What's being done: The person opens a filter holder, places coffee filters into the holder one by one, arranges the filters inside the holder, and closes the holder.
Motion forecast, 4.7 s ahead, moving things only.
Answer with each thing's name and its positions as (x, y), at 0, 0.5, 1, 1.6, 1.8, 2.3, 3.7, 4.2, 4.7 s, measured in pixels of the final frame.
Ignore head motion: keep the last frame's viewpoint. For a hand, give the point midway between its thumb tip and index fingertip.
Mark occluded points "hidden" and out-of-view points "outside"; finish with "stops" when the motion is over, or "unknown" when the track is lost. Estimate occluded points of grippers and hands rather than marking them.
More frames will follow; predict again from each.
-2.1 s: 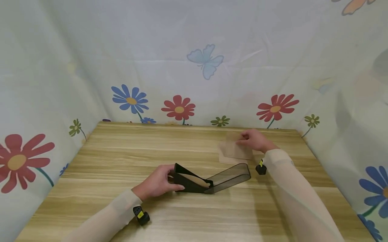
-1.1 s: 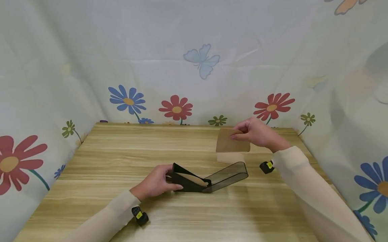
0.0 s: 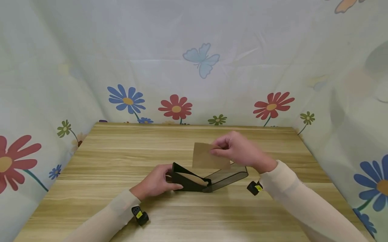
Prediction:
brown paper coffee filter: (210, 156) (201, 169) (196, 171) (194, 173) (194, 173) (191, 173) hidden hidden hidden
right hand: (212, 154) (204, 165) (200, 169) (199, 172) (200, 173) (197, 176) (197, 170) (212, 152) (228, 142)

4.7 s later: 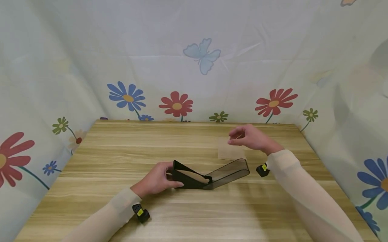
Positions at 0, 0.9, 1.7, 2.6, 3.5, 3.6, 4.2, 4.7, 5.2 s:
brown paper coffee filter: (231, 151) (229, 148) (230, 148) (229, 147) (234, 145) (234, 142) (236, 137) (230, 139) (218, 143)
right hand: (230, 140) (230, 144) (233, 146) (232, 144) (235, 141) (234, 139) (238, 137) (232, 138) (222, 144)

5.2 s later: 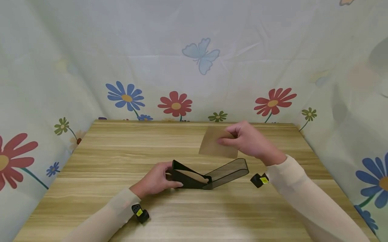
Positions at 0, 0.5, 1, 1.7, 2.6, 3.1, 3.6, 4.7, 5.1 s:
brown paper coffee filter: (218, 143) (207, 151) (199, 165) (195, 170) (191, 169) (191, 170) (189, 170) (187, 174) (187, 174)
right hand: (221, 144) (214, 153) (208, 163) (201, 169) (195, 169) (200, 172) (197, 173) (196, 179) (195, 180)

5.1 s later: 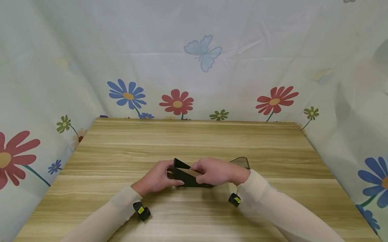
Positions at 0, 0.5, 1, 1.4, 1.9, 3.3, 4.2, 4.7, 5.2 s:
right hand: (196, 178) (213, 166) (230, 165) (237, 165) (239, 168) (205, 166) (191, 167) (188, 168) (188, 168)

